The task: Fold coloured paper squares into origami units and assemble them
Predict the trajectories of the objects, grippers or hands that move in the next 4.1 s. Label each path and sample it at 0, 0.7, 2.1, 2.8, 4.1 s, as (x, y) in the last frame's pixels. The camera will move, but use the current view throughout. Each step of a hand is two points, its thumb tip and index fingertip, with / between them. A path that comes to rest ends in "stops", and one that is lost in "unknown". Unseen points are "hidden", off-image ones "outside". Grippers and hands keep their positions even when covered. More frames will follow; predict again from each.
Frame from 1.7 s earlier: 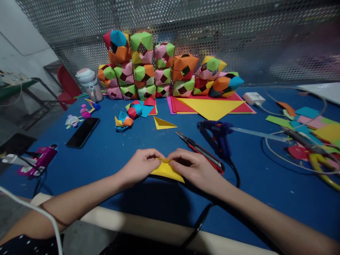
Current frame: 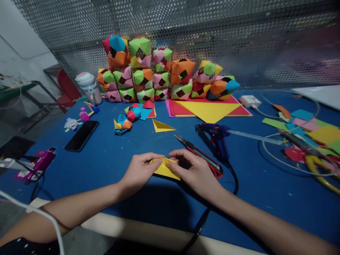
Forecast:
yellow origami paper square: (165, 169) (163, 167) (171, 154) (173, 168) (162, 158)
left hand: (165, 160)/(167, 160) (165, 160)/(161, 160) (161, 153)/(158, 145) (174, 168)/(171, 153) (160, 152)/(156, 152)
right hand: (170, 162)/(169, 158) (168, 162)/(166, 162) (180, 148)/(179, 151) (176, 151)/(175, 149) (172, 159)/(169, 149)

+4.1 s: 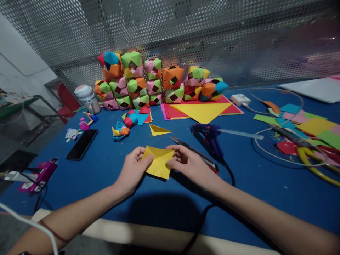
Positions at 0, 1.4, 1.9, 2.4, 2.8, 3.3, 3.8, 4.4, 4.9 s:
yellow origami paper square: (159, 161) (161, 168) (162, 169) (164, 174) (166, 179) (163, 176) (163, 177) (163, 177) (161, 174)
left hand: (156, 156)/(152, 156) (161, 165)/(160, 159) (159, 166)/(160, 159) (161, 166)/(165, 166) (164, 169)/(164, 174) (162, 167)/(162, 171) (164, 167)/(161, 172) (160, 171)/(164, 170) (164, 168)/(165, 168)
right hand: (168, 162)/(165, 152) (167, 160)/(167, 161) (170, 159)/(163, 155) (168, 160)/(170, 163) (167, 164)/(166, 167) (167, 165)/(165, 169) (167, 166)/(163, 167) (173, 168)/(161, 170) (171, 168)/(161, 170)

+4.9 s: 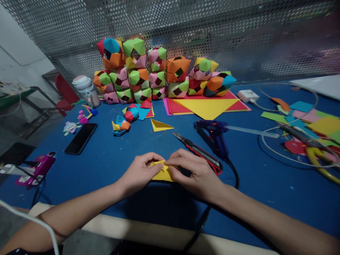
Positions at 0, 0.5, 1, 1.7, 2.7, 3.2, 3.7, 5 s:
yellow origami paper square: (163, 171) (167, 171) (166, 171) (164, 173) (164, 175) (165, 176) (165, 181) (161, 165)
left hand: (166, 165)/(167, 165) (164, 166)/(168, 162) (162, 165)/(170, 164) (163, 164)/(168, 166) (166, 165)/(168, 171) (167, 167)/(168, 174) (167, 169)/(167, 176) (160, 160)/(160, 161)
right hand: (173, 166)/(163, 167) (173, 163)/(169, 163) (174, 161)/(169, 161) (171, 163)/(167, 164) (170, 161)/(167, 165) (171, 161)/(168, 167) (169, 166)/(166, 169) (168, 161)/(165, 162)

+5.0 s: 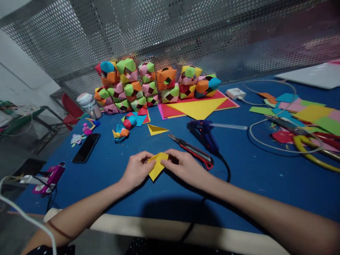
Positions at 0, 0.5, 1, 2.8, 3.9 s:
yellow origami paper square: (157, 166) (163, 166) (156, 155) stops
left hand: (156, 161)/(157, 162) (160, 162)/(155, 149) (158, 172)/(157, 177) (167, 173)/(165, 177) (166, 186)/(169, 191)
right hand: (163, 161)/(161, 162) (167, 157)/(164, 159) (165, 177)/(157, 178) (238, 170)/(254, 188) (166, 190)/(175, 198)

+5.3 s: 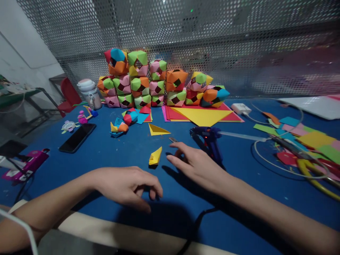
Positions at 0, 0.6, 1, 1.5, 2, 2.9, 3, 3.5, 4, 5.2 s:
yellow origami paper square: (155, 157) (162, 166) (159, 170) (166, 171) (148, 159) (166, 165) (165, 169) (163, 172) (167, 176) (161, 172)
left hand: (152, 206)/(159, 201) (159, 165)/(159, 161) (157, 163)/(158, 163) (163, 166)/(163, 159) (142, 171)/(146, 170) (161, 161)/(164, 169) (160, 160)/(161, 167) (159, 162)/(160, 168) (163, 167)/(164, 171) (160, 161)/(159, 166)
right hand: (169, 156)/(168, 151) (168, 165)/(161, 165) (163, 164)/(162, 156) (167, 161)/(164, 166) (169, 176)/(164, 162) (165, 161)/(170, 171) (164, 162)/(165, 169) (163, 163)/(162, 166) (165, 168)/(163, 171) (168, 152)/(162, 160)

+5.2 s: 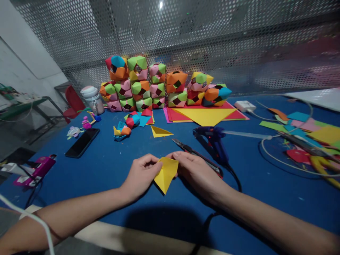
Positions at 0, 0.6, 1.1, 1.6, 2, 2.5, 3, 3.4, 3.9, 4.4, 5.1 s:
yellow origami paper square: (166, 174) (169, 177) (170, 187) (167, 174) (167, 174) (166, 169) (162, 170) (162, 170) (165, 173) stops
left hand: (164, 163)/(163, 168) (168, 166)/(165, 170) (166, 173)/(165, 176) (164, 169)/(161, 170) (165, 169)/(161, 170) (165, 169)/(160, 166) (166, 167)/(159, 167) (167, 166)/(159, 167) (170, 169)/(163, 168) (169, 167)/(165, 169) (164, 168)/(161, 168)
right hand: (172, 154)/(166, 162) (167, 164)/(167, 168) (169, 171)/(163, 169) (169, 169)/(169, 174) (170, 168)/(166, 173) (171, 165)/(170, 165) (171, 169)/(169, 172) (167, 166)/(165, 165) (170, 165)/(168, 168) (170, 165)/(167, 168) (169, 168)/(169, 173)

